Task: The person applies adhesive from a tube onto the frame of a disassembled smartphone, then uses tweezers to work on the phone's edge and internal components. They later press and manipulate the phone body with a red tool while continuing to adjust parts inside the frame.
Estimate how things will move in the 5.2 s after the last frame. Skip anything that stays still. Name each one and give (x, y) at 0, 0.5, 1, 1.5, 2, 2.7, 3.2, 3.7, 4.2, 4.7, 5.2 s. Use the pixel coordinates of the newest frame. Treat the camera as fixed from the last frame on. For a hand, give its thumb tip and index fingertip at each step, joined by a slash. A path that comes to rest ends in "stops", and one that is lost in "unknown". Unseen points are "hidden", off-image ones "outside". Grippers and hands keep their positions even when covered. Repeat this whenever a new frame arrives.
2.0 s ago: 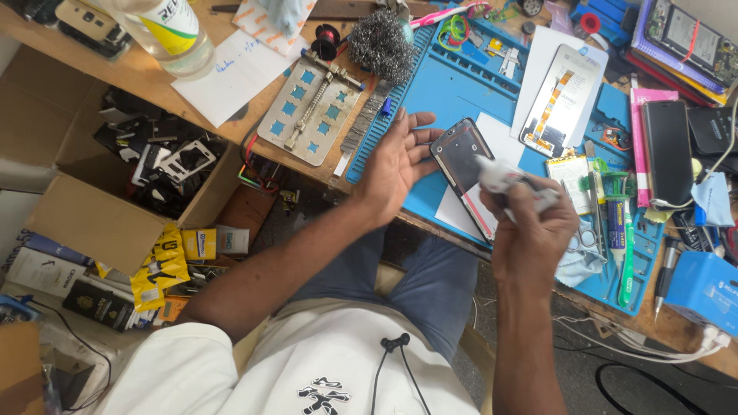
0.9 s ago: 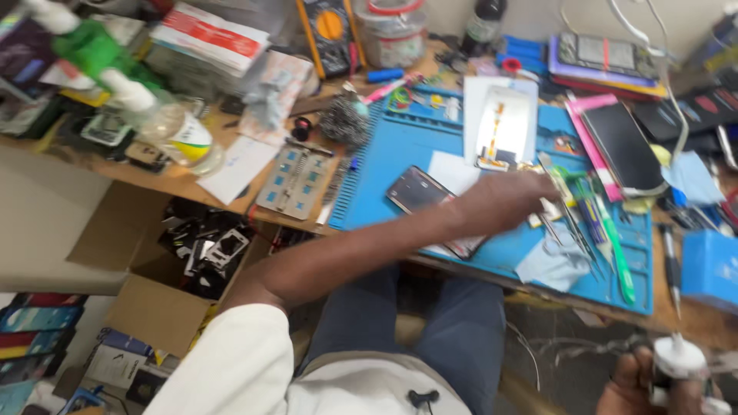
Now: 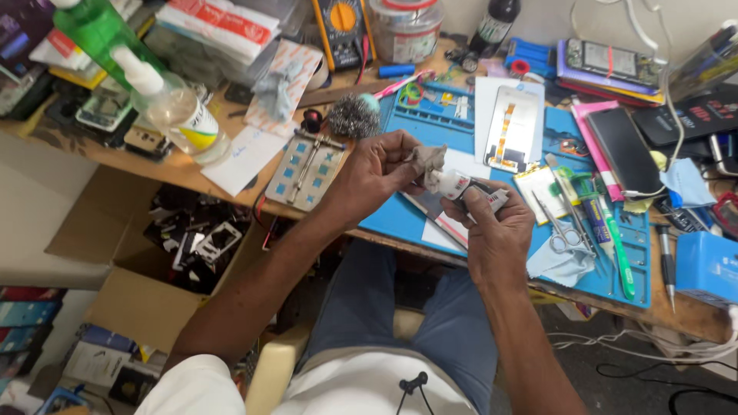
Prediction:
disassembled smartphone frame: (441, 207) (441, 207) (441, 207) (438, 209) (451, 223) stops
black and white adhesive tube: (467, 189) (428, 271) (474, 138) (416, 120) stops
crumpled grey rag: (426, 163) (397, 253) (295, 90) (275, 136) stops
long metal tweezers: (573, 214) (573, 214) (573, 214) (573, 214) (568, 265) (559, 345) (549, 282) (542, 287) (542, 285) (538, 286) (534, 284)
thin red tape strip: (480, 210) (480, 210) (480, 210) (472, 210) (494, 205) stops
thin red tape strip: (452, 229) (452, 229) (452, 229) (448, 237) (469, 247) (469, 247) hidden hidden hidden hidden hidden
left hand: (419, 161)/(425, 161) (393, 248)/(390, 244) (309, 121)/(320, 101) (384, 219)/(419, 148) (398, 244)/(415, 170) (460, 323)/(448, 309) (481, 266)/(488, 224) (488, 269)/(483, 233) stops
right hand: (477, 194)/(476, 185) (433, 281)/(439, 264) (466, 145)/(481, 128) (587, 212)/(597, 193) (618, 221)/(618, 199) (504, 339)/(510, 329) (521, 263)/(534, 250) (513, 268)/(523, 253) (514, 267)/(524, 252) (510, 265)/(521, 252) (510, 264)/(518, 250)

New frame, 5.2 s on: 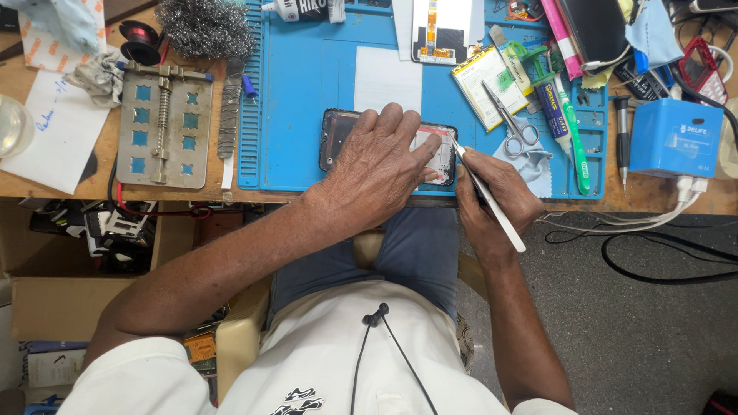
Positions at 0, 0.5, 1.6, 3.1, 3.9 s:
long metal tweezers: (489, 196) (510, 187) (505, 186) (494, 193) (494, 192)
left hand: (434, 177)/(430, 137) (419, 166)/(433, 128) (403, 155)/(424, 126) (407, 177)/(429, 135) (409, 177)/(428, 136)
right hand: (461, 169)/(469, 153) (481, 163)/(493, 148) (476, 162)/(487, 147) (464, 166)/(472, 150) (465, 166)/(473, 150)

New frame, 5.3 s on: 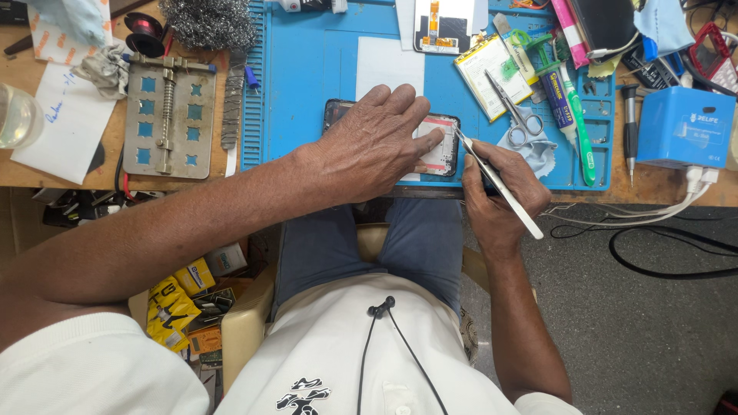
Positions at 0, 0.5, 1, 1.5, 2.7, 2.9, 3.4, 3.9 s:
long metal tweezers: (498, 182) (497, 182) (487, 187) (502, 174) (528, 180) (525, 180) (524, 186) (486, 187)
left hand: (414, 169)/(433, 129) (415, 170)/(433, 129) (409, 169)/(435, 127) (416, 171)/(431, 126) (446, 121)/(451, 113) (444, 120)/(449, 113) (447, 115)/(456, 104) (440, 119)/(446, 112)
right hand: (469, 157)/(476, 141) (468, 155)/(477, 140) (462, 160)/(470, 142) (471, 150)/(477, 135) (503, 154)/(517, 142) (500, 155)/(515, 143) (496, 160)/(506, 147) (459, 162)/(463, 148)

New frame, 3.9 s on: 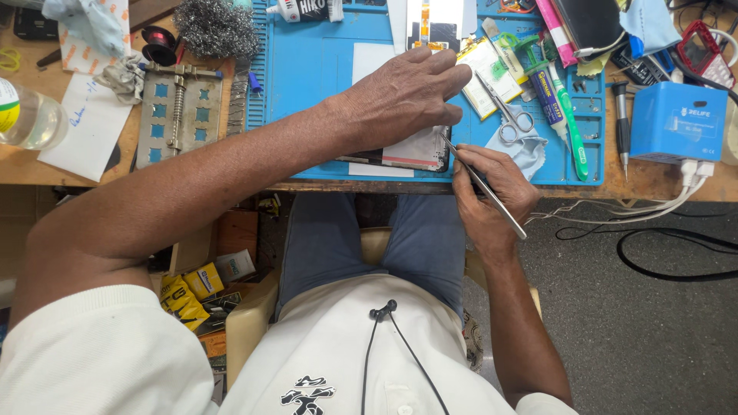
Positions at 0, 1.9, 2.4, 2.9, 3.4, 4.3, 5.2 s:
long metal tweezers: (484, 187) (519, 169) (525, 204) (508, 199) (512, 195) (517, 193) (522, 187)
left hand: (438, 122)/(444, 115) (122, 81)/(106, 48) (345, 168)/(326, 64) (342, 165)/(317, 71) (342, 163)/(318, 75) (342, 164)/(318, 77) (347, 163)/(330, 134)
right hand: (457, 163)/(460, 149) (487, 146)/(496, 136) (494, 183)/(499, 171) (478, 173)/(482, 162) (479, 169)/(482, 159) (486, 164)/(489, 158) (494, 163)/(499, 153)

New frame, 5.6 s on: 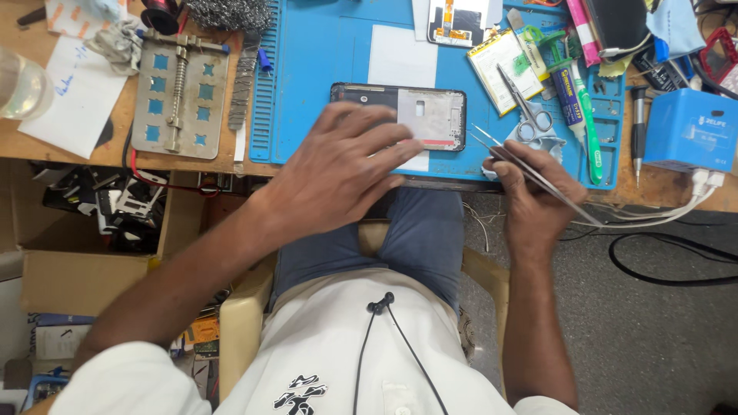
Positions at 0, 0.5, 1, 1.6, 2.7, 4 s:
left hand: (397, 181)/(416, 147) (405, 151)/(444, 140) (401, 155)/(444, 144) (397, 143)/(433, 143) (396, 146)/(435, 143) (388, 145)/(419, 132)
right hand: (497, 160)/(510, 143) (488, 151)/(491, 136) (486, 153)/(490, 140) (480, 158)/(483, 145) (481, 161)/(482, 149) (479, 162)/(479, 153)

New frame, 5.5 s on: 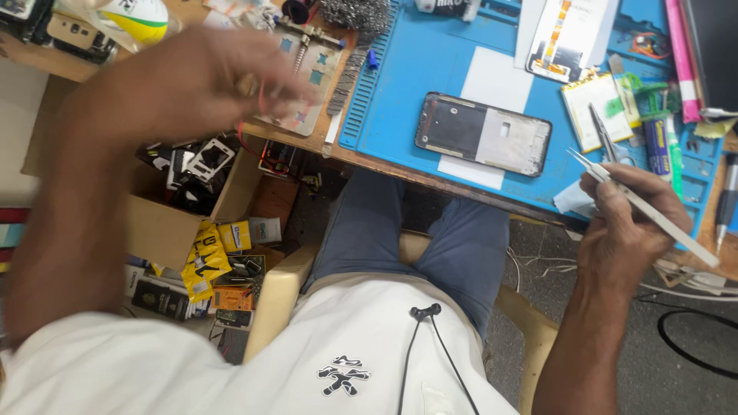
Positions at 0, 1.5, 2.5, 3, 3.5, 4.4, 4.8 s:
long metal tweezers: (641, 207) (509, 192) (502, 189) (501, 188) (498, 189) (603, 190) (565, 268)
left hand: (285, 112)/(307, 97) (436, 161)/(437, 60) (436, 161)/(437, 61) (435, 160)/(437, 62) (437, 159)/(439, 60) (427, 165)/(427, 65) (303, 136)/(327, 96)
right hand: (602, 184)/(613, 173) (473, 167)/(479, 157) (466, 165)/(471, 154) (464, 162)/(471, 153) (462, 166)/(467, 153) (532, 148)/(536, 147) (526, 238)/(530, 229)

